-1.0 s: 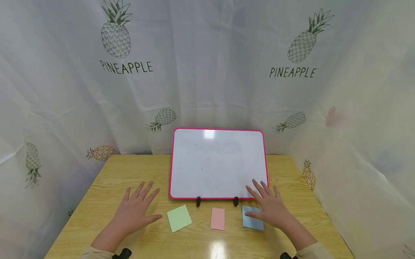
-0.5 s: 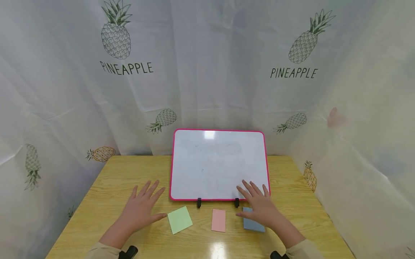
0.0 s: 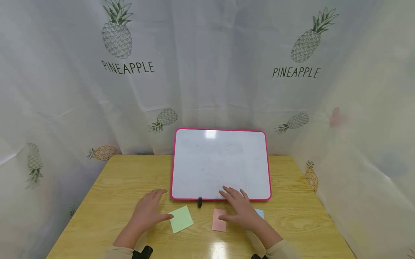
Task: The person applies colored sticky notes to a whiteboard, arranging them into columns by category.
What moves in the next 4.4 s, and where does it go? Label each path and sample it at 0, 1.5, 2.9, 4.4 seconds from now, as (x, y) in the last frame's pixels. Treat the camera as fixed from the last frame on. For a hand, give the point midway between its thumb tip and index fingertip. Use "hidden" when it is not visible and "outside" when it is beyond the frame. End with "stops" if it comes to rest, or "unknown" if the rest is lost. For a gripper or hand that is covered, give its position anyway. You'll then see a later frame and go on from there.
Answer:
left hand: (169, 206) (178, 224) stops
right hand: (221, 208) (194, 224) (195, 224) (195, 214)

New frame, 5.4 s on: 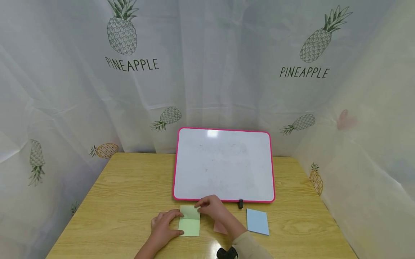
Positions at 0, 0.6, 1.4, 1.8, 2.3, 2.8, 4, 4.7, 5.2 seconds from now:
green sticky note: (190, 212) (191, 210) (191, 207) (191, 205) (191, 203) (191, 201) (198, 187) (195, 168) (193, 156)
left hand: (184, 229) (183, 226) (184, 228) (184, 228) (184, 228) (184, 226) (182, 193) (185, 165) (185, 157)
right hand: (196, 213) (197, 212) (198, 207) (197, 205) (197, 202) (197, 199) (205, 181) (204, 168) (201, 163)

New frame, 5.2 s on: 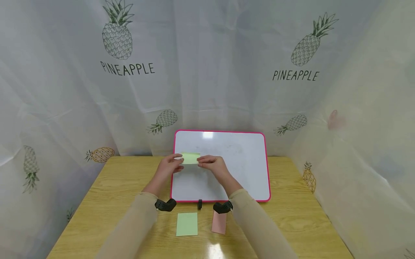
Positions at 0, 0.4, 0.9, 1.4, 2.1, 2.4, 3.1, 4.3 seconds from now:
green sticky note: (190, 158) (189, 157) (190, 150) (188, 145) stops
left hand: (182, 159) (184, 157) (184, 149) (182, 144) (182, 145) (182, 145) (186, 147) (183, 151)
right hand: (198, 164) (196, 159) (195, 150) (194, 144) (193, 145) (193, 146) (192, 148) (194, 152)

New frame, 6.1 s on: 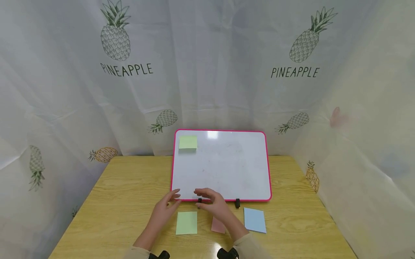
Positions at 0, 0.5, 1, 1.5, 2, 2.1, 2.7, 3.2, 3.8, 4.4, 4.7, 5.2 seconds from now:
green sticky note: hidden hidden hidden hidden hidden hidden (185, 222) (185, 220) (185, 219) (187, 217) (187, 214) (187, 211)
left hand: (180, 198) (181, 219) (185, 232) (184, 234) (183, 233) (183, 233) (182, 228) stops
right hand: (196, 200) (191, 216) (189, 225) (188, 229) (187, 231) (187, 231) (188, 232) (189, 228) (190, 227) (188, 228) (189, 223) (189, 216)

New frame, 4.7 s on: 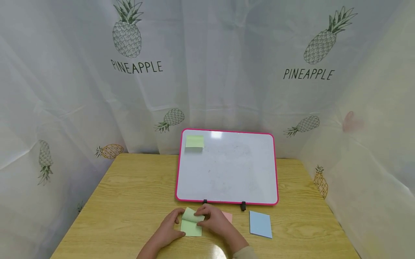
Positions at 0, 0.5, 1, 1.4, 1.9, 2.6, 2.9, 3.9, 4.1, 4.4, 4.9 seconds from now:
green sticky note: (193, 215) (193, 212) (192, 210) (193, 209) (193, 206) (193, 205) (193, 204) (195, 202) (196, 201) (195, 199) (196, 194)
right hand: (195, 224) (195, 217) (196, 213) (196, 211) (197, 209) (198, 206) (198, 205) (201, 203) (202, 201) (201, 199) (202, 195)

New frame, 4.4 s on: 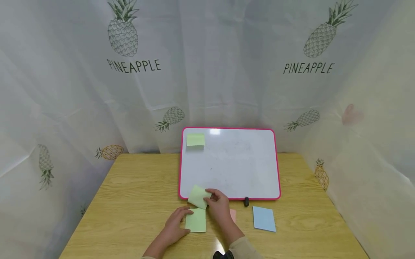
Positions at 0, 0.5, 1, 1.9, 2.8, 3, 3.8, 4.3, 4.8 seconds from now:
green sticky note: (198, 197) (199, 193) (202, 192) (195, 182) (195, 167) (195, 165) (195, 160) stops
left hand: (192, 226) (193, 223) (192, 201) (189, 186) (190, 170) (189, 165) (189, 159) stops
right hand: (205, 197) (206, 193) (209, 189) (203, 189) (202, 166) (201, 163) (202, 159) stops

